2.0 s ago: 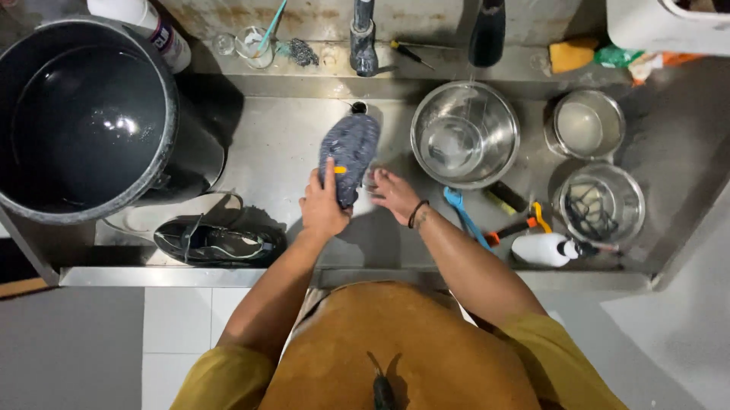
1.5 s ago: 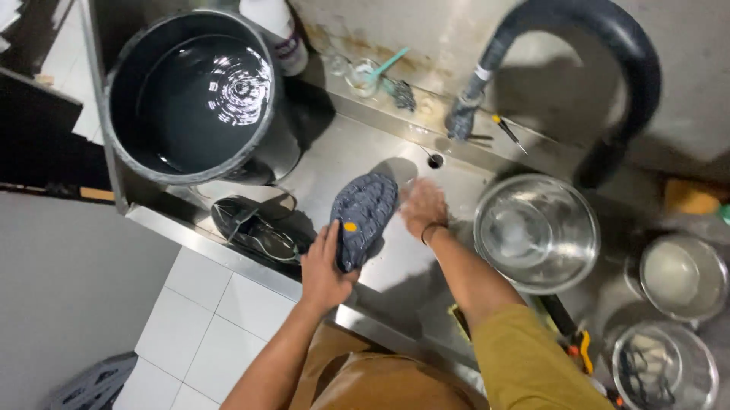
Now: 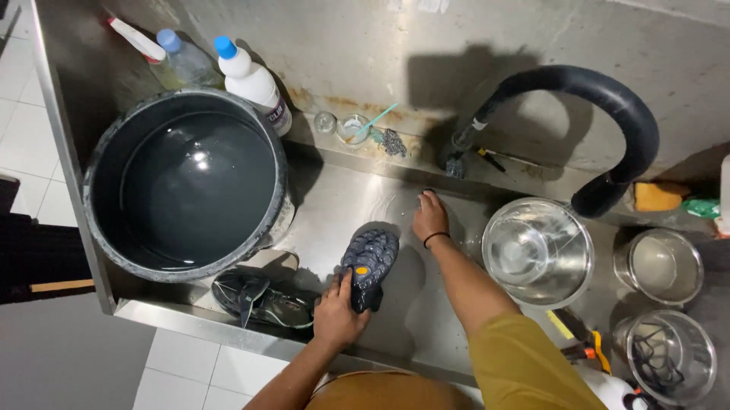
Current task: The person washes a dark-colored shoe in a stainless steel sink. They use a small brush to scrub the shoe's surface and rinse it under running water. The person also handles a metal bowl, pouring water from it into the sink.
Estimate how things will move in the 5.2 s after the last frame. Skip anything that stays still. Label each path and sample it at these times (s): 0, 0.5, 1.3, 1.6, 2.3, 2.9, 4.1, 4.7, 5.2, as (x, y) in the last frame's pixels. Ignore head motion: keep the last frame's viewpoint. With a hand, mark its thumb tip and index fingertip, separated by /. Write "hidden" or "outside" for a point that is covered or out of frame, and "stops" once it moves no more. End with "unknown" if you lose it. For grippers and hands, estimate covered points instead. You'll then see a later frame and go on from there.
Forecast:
dark shoe with yellow sole logo: (367, 266) (369, 268) (351, 267) (357, 268) (366, 271) (368, 271) stops
left hand: (369, 312)/(348, 271) (371, 315)/(350, 273) (356, 308)/(332, 274) (364, 311)/(339, 274) (369, 311)/(347, 275) (368, 313)/(348, 274) stops
right hand: (421, 209)/(420, 198) (457, 213)/(462, 195) (381, 232)/(356, 211) (418, 217)/(422, 197) (421, 222)/(432, 203) (435, 218)/(424, 196) (418, 217)/(415, 203) (432, 202)/(429, 197) (412, 234)/(411, 215)

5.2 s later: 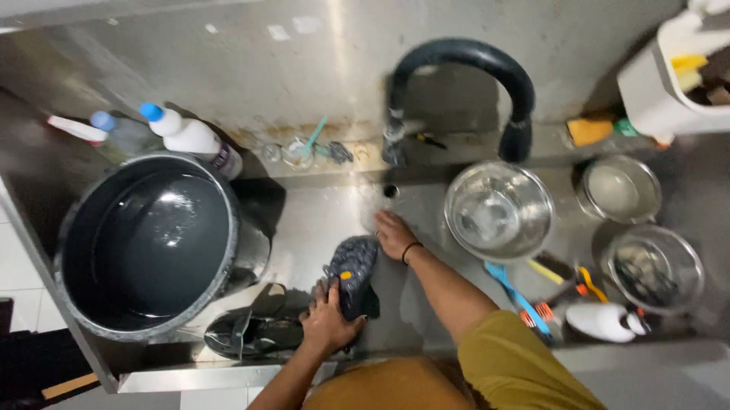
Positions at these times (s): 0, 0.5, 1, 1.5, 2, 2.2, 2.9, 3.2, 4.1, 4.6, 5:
dark shoe with yellow sole logo: (351, 273) (369, 276) (371, 276) (365, 271) (364, 275) (363, 277) (355, 264) (356, 264) stops
orange and black scrub brush: (557, 302) (557, 302) (545, 310) (559, 295) (498, 212) (478, 220) (363, 229) (359, 235) (397, 252) (403, 237) (413, 259)
left hand: (365, 316)/(333, 279) (343, 319)/(341, 275) (365, 321)/(337, 276) (355, 312)/(334, 269) (365, 303)/(346, 263) (369, 302)/(345, 264) (353, 277)/(345, 260) (356, 278)/(346, 258) (361, 284)/(345, 258) (368, 286)/(344, 260) (357, 283)/(345, 262)
right hand: (384, 228)/(377, 210) (419, 262)/(416, 252) (537, 297)/(533, 291) (552, 269)/(557, 276) (493, 215)/(497, 225) (477, 220)/(480, 216) (370, 231)/(370, 223) (373, 240)/(370, 227) (402, 242)/(399, 239) (409, 237)/(405, 231) (419, 255)/(413, 243)

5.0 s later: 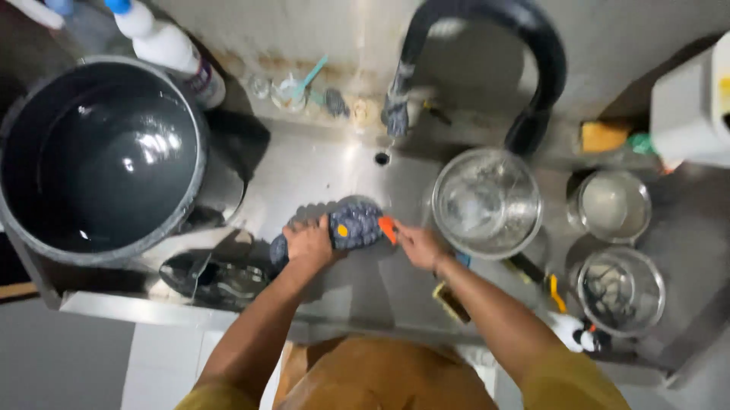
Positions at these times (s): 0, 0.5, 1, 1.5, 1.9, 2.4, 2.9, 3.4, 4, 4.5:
dark shoe with yellow sole logo: (338, 230) (340, 232) (321, 229) (312, 230) (308, 226) (310, 232) (313, 233) (311, 232) (316, 228) (316, 229)
orange and black scrub brush: (394, 233) (570, 124) (406, 170) (362, 221) (367, 241) (357, 215) (367, 236) (356, 210) (370, 218) (368, 208)
black curved faucet spout: (513, 20) (530, 88) (356, 127) (359, 142) stops
left hand: (332, 245)/(323, 221) (346, 257)/(332, 206) (323, 253)/(314, 207) (334, 252)/(322, 204) (331, 248)/(323, 202) (329, 250)/(323, 202) (330, 249)/(324, 202) (329, 249)/(323, 200) (332, 249)/(324, 201) (333, 242)/(319, 202)
right hand: (400, 228)/(397, 215) (584, 128)/(562, 110) (410, 165)/(394, 152) (365, 225)/(363, 210) (375, 245)/(367, 227) (362, 218)/(358, 213) (371, 232)/(365, 219) (362, 212)/(358, 206) (377, 222)/(373, 209) (376, 216)/(371, 202)

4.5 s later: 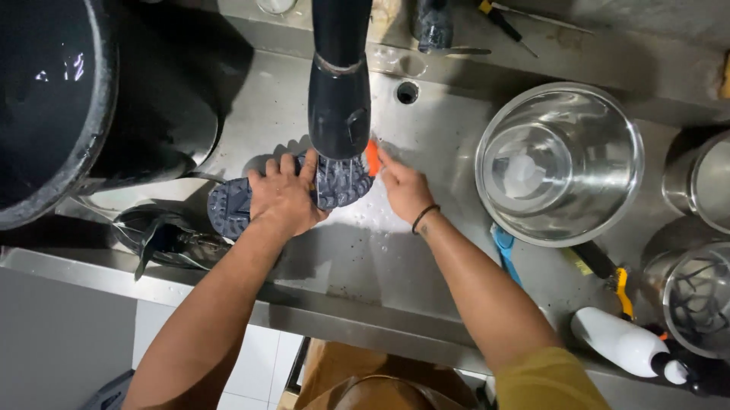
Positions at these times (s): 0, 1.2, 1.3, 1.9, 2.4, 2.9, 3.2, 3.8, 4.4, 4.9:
dark shoe with yellow sole logo: (303, 190) (353, 196) (353, 197) (333, 189) (351, 189) (321, 197) (327, 180) (331, 193) (336, 195) (327, 198)
orange and black scrub brush: (376, 164) (412, 90) (388, 96) (392, 165) (391, 153) (342, 184) (383, 145) (330, 166) (350, 163) (332, 176)
left hand: (325, 209)/(309, 152) (376, 229)/(306, 163) (377, 220)/(327, 115) (346, 202)/(290, 126) (371, 224)/(320, 151) (342, 221)/(322, 155) (338, 221)/(316, 152) (350, 198)/(300, 133) (345, 195)/(292, 129) (338, 198)/(289, 126)
right hand: (385, 177)/(381, 156) (406, 130)/(430, 82) (390, 131)/(408, 74) (390, 162)/(381, 147) (397, 174)/(409, 186) (364, 181)/(377, 186) (370, 165)/(373, 168) (340, 174)/(353, 176) (353, 168)/(362, 175) (343, 185)/(348, 155)

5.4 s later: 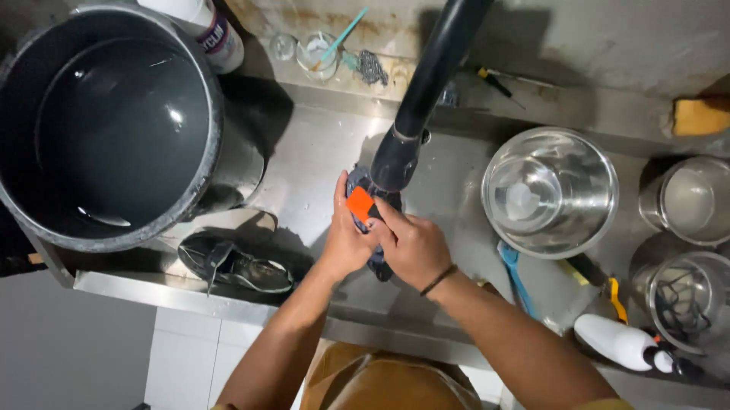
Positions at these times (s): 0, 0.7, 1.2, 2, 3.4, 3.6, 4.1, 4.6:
dark shoe with yellow sole logo: (367, 221) (374, 224) (372, 223) (368, 230) (352, 224) (354, 206) (371, 228) (358, 214)
orange and black scrub brush: (370, 211) (375, 218) (379, 224) (402, 199) (392, 249) (408, 205) (413, 224) (424, 234)
left hand: (379, 223)/(341, 170) (374, 229)/(338, 176) (384, 227)/(335, 173) (361, 230)/(331, 180) (313, 213)/(299, 186) (312, 217)/(283, 192) (351, 182)/(345, 168) (353, 258)/(346, 207)
right hand: (381, 214)/(383, 196) (413, 183)/(418, 175) (389, 228)/(377, 202) (405, 198)/(402, 187) (400, 260)/(394, 247) (409, 223)/(418, 196) (418, 219)/(424, 207) (425, 228)/(438, 211)

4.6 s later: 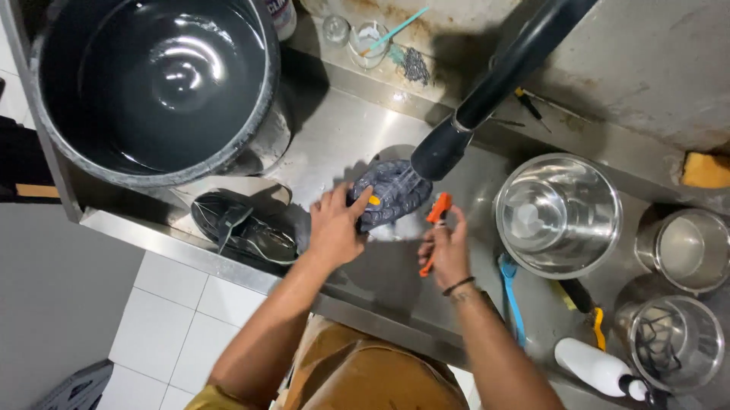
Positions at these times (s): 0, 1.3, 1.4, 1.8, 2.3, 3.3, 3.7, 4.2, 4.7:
dark shoe with yellow sole logo: (378, 199) (349, 205) (349, 212) (352, 214) (351, 199) (350, 191) stops
orange and black scrub brush: (435, 231) (385, 181) (383, 175) (392, 182) (394, 227) (397, 196) (402, 175) (404, 200) (416, 196)
left hand: (365, 240)/(368, 190) (347, 206)/(357, 185) (349, 209)/(359, 188) (353, 213)/(364, 192) (355, 199)/(359, 174) (351, 198)/(354, 170) (353, 200)/(355, 166) (355, 206)/(354, 166) (354, 198)/(353, 172)
right hand: (438, 225)/(451, 212) (388, 195)/(389, 170) (388, 186)/(388, 162) (399, 203)/(398, 175) (401, 231)/(398, 203) (405, 211)/(402, 186) (409, 187)/(405, 186) (407, 214)/(406, 192) (415, 207)/(411, 211)

